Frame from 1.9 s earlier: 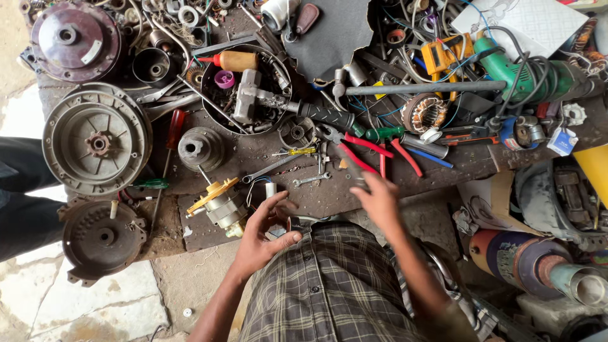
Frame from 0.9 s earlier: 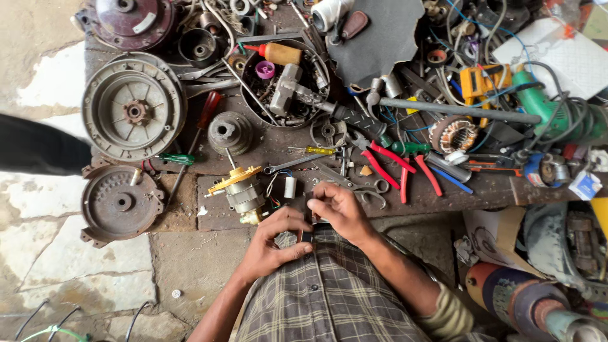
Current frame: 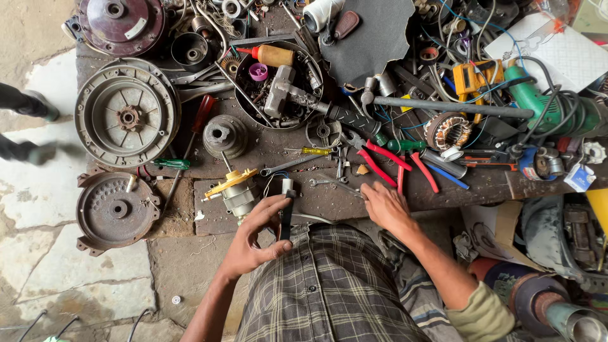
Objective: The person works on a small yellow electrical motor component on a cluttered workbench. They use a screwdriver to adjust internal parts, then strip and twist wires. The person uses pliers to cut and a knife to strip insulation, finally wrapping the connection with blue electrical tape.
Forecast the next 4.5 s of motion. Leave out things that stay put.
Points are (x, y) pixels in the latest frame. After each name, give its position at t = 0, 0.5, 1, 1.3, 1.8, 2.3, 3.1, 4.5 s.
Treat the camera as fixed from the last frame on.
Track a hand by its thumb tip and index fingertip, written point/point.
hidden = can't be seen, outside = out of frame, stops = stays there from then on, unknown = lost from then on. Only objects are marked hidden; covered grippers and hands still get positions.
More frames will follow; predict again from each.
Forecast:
black electrical tape roll: (278, 231) (284, 220) (326, 200) (356, 168) (399, 116) (438, 69) stops
blue electrical tape roll: hidden hidden hidden hidden hidden (353, 102) (343, 174) (343, 177)
metal scissors: (352, 190) (364, 196) (342, 172) stops
left hand: (290, 247)/(289, 201) (295, 234)/(292, 193) (323, 195)/(313, 158) (324, 175)/(329, 158) (334, 102)/(339, 96) (351, 122)/(351, 101) (352, 200)/(345, 183) (338, 191)/(327, 167)
right hand: (368, 201)/(368, 194) (376, 213)/(375, 201) (329, 228)/(332, 179) (343, 188)/(351, 149) (407, 89)/(421, 60) (376, 159)/(371, 151) (356, 195)/(351, 170) (359, 198)/(357, 181)

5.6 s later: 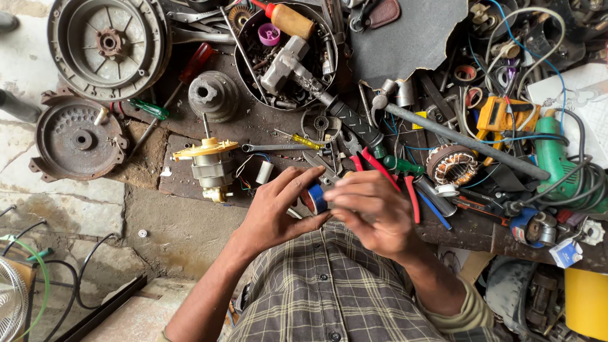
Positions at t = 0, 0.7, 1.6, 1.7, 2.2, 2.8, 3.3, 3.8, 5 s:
blue electrical tape roll: (314, 199) (305, 209) (296, 207) (300, 209) (301, 209) (288, 206) (295, 211) (284, 207) (291, 211)
left hand: (326, 218)/(320, 165) (318, 222)/(321, 170) (309, 220)/(310, 174) (312, 224)/(309, 177) (307, 228)/(311, 182) (307, 218)/(300, 171) (306, 226)/(301, 185) (302, 221)/(294, 177) (310, 226)/(302, 181)
right hand: (335, 213)/(341, 198) (320, 209)/(313, 187) (315, 211)/(314, 199) (321, 210)/(320, 196) (324, 206)/(304, 194) (309, 200)/(301, 183) (307, 210)/(280, 197) (304, 208)/(292, 182) (307, 212)/(307, 181)

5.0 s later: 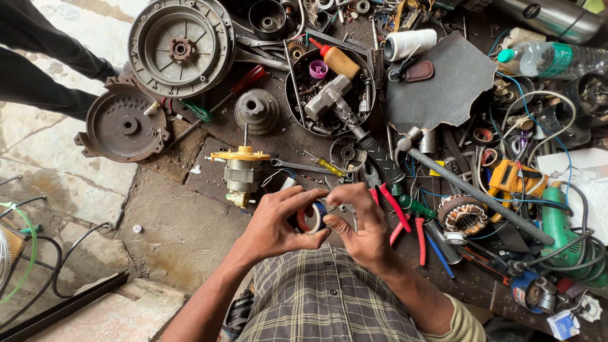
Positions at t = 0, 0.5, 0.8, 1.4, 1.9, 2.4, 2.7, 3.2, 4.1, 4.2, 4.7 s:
blue electrical tape roll: (311, 217) (308, 219) (308, 219) (308, 215) (303, 219) (289, 213) (294, 218) (282, 202) (286, 249) (276, 248) (261, 242)
metal scissors: (349, 211) (349, 211) (349, 211) (349, 211) (349, 211) (349, 211) (349, 211) (349, 211) (349, 211) (349, 211) (337, 237)
left hand: (323, 235)/(324, 191) (323, 236)/(325, 197) (322, 236)/(326, 195) (322, 232)/(326, 191) (313, 233)/(319, 193) (305, 231)/(299, 191) (313, 242)/(307, 198) (292, 207)/(290, 205) (272, 261)/(293, 224) (264, 256)/(286, 215) (256, 256)/(282, 216)
right hand: (325, 220)/(334, 190) (322, 223)/(319, 190) (322, 222)/(314, 201) (325, 220)/(335, 191) (323, 230)/(301, 214) (317, 228)/(315, 202) (312, 226)/(311, 207) (317, 229)/(312, 217) (365, 207)/(376, 187) (367, 232)/(378, 208) (363, 250)/(367, 224)

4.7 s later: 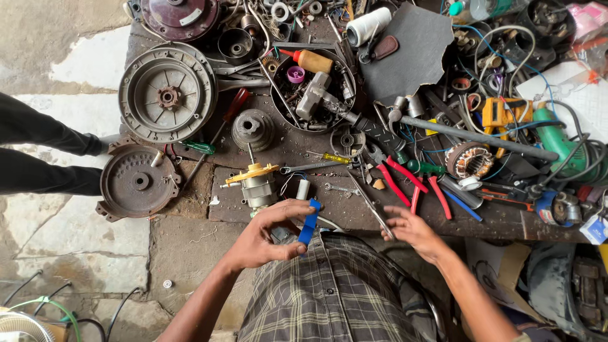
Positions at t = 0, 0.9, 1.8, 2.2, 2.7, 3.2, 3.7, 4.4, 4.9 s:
blue electrical tape roll: (302, 241) (306, 253) (324, 191) (332, 165) stops
metal scissors: (371, 206) (361, 254) (379, 184) (365, 177) stops
short strip of blue tape: hidden (323, 218) (341, 167) (336, 188) (323, 195) (339, 175) (304, 195) (298, 183) (290, 184)
left hand: (304, 252)/(314, 212) (306, 270)/(328, 212) (339, 199)/(344, 168) (342, 231)/(339, 194) (334, 242)/(328, 201) (285, 193)/(287, 179) (300, 189)/(289, 179) (290, 189)/(289, 180) (288, 190)/(284, 178)
right hand: (391, 233)/(385, 209) (386, 297)/(337, 242) (381, 222)/(394, 186) (367, 214)/(361, 193) (341, 196)/(329, 191) (344, 172)/(338, 169) (310, 202)/(300, 195) (298, 187)/(298, 183) (295, 184)/(297, 178)

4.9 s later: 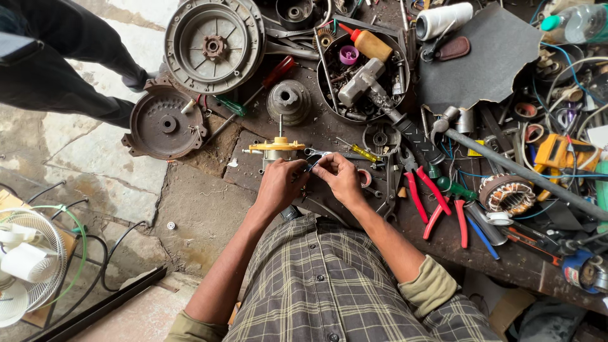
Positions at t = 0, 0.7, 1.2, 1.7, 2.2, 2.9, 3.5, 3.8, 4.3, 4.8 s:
white cylindrical capacitor with wires: hidden hidden hidden hidden hidden hidden hidden (334, 169) (334, 179) (334, 190)
left hand: (307, 176)/(306, 162) (305, 174)/(306, 167) (301, 174)/(304, 168) (308, 179)/(308, 173) (307, 174)/(309, 168) (308, 174)/(307, 171) (309, 176)/(308, 168) (308, 177)/(308, 169) (302, 180)/(303, 177) (314, 179)/(309, 173)
right hand: (315, 170)/(319, 164) (317, 174)/(319, 165) (308, 167)/(308, 161) (314, 167)/(314, 164) (316, 163)/(314, 149) (315, 168)/(312, 169) (313, 168)/(315, 168) (320, 174)/(315, 162) (316, 178)/(311, 180) (316, 170)/(317, 171)

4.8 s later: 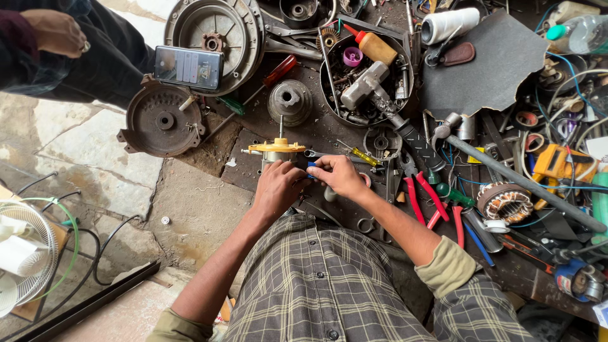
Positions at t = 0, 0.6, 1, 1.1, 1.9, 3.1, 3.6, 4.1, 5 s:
short strip of blue tape: (311, 168) (315, 182) (316, 178) (315, 178) hidden (317, 184) (318, 180) (318, 177) (315, 173)
right hand: (311, 171)/(313, 172) (322, 179)/(313, 172) (318, 175)/(319, 171) (318, 173)/(319, 175) (325, 181)/(316, 176) (320, 180)/(317, 173) (320, 174)/(322, 173) (325, 183)/(321, 174) (321, 179)/(322, 173)

